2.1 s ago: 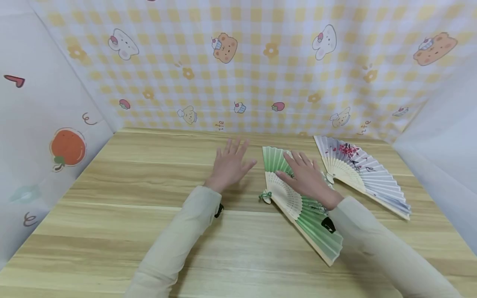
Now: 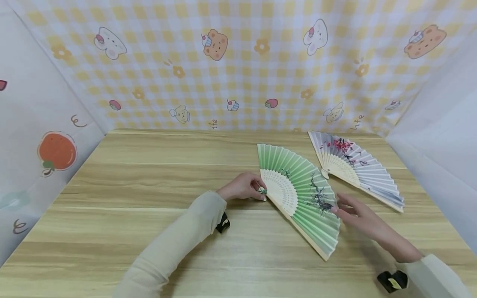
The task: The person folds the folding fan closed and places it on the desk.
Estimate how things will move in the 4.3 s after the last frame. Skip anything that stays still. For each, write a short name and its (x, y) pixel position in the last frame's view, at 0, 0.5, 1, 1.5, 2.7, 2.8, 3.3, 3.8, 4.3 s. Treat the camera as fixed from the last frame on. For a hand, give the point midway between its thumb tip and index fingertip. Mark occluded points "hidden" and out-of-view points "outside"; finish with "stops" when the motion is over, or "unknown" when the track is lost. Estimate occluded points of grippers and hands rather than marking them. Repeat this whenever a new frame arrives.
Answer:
right hand: (335, 202) (341, 206) (343, 208) (345, 212) (346, 215) (345, 215) (343, 214) (338, 217) (336, 215)

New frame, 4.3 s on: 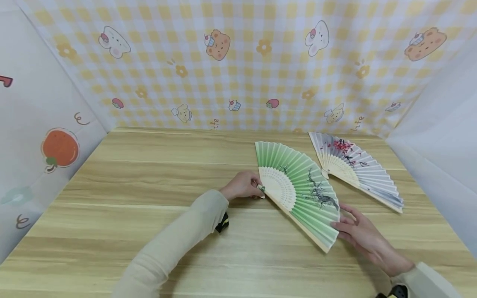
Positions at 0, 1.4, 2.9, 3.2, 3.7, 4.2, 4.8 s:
green folding fan: (297, 189) (277, 180) (259, 175) stops
left hand: (260, 194) (246, 196) (234, 200) (234, 201) (234, 201) (233, 198) (215, 163)
right hand: (335, 214) (320, 202) (308, 192) stops

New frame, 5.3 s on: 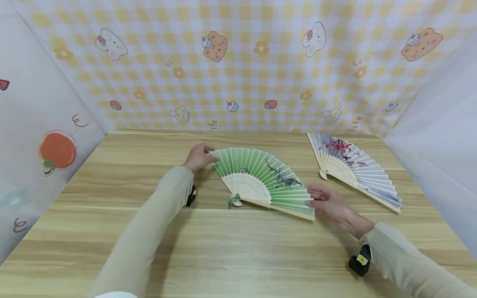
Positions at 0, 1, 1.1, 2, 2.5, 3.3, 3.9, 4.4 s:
left hand: (212, 155) (211, 158) (211, 158) (209, 160) (208, 161) (207, 161) (205, 162) (203, 163)
right hand: (306, 195) (305, 197) (306, 198) (307, 198) (307, 197) (307, 203) (308, 205) (313, 204)

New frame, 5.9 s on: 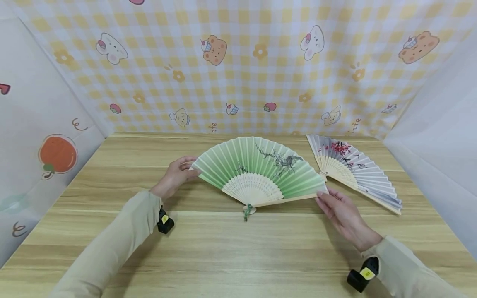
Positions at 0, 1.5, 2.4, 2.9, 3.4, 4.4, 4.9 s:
green folding fan: (256, 170) (249, 148) (247, 147) (247, 145) (248, 145) (248, 148) (248, 151)
left hand: (195, 167) (182, 155) (175, 152) (175, 152) (175, 153) (179, 151) (183, 149)
right hand: (318, 192) (316, 161) (316, 155) (316, 153) (316, 152) (311, 149) (310, 148)

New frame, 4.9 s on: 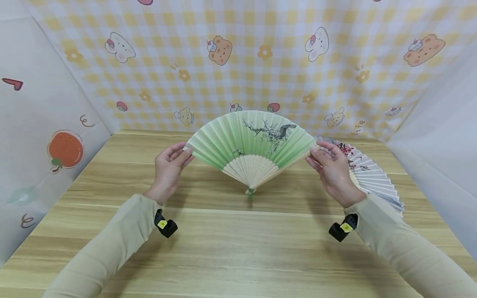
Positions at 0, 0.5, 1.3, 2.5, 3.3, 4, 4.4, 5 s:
green folding fan: (250, 149) (252, 154) (256, 158) (256, 164) (256, 167) (254, 170) (254, 171) (256, 173)
left hand: (185, 147) (191, 145) (203, 143) (217, 141) (225, 138) (231, 138) (233, 139) (240, 143)
right hand: (313, 145) (310, 144) (306, 141) (294, 139) (288, 142) (280, 144) (277, 145) (275, 146)

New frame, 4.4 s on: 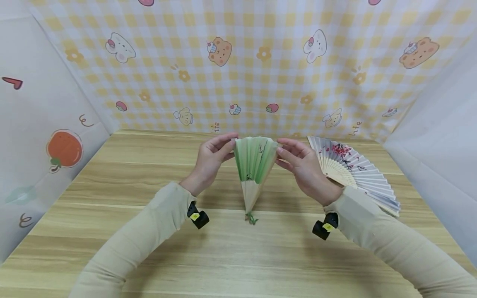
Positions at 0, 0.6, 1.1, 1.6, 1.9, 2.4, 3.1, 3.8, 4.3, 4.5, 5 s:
green folding fan: (253, 171) (255, 172) (255, 173) (255, 174) (253, 174) (254, 175) (254, 176) (253, 178) (251, 179) (250, 179) (237, 179)
left hand: (233, 138) (240, 143) (244, 144) (247, 144) (246, 145) (247, 144) (251, 148) (251, 147) (250, 147) (248, 147) (233, 145)
right hand: (276, 145) (274, 145) (272, 146) (270, 148) (271, 150) (270, 152) (269, 151) (264, 150) (260, 152) (258, 152) (240, 149)

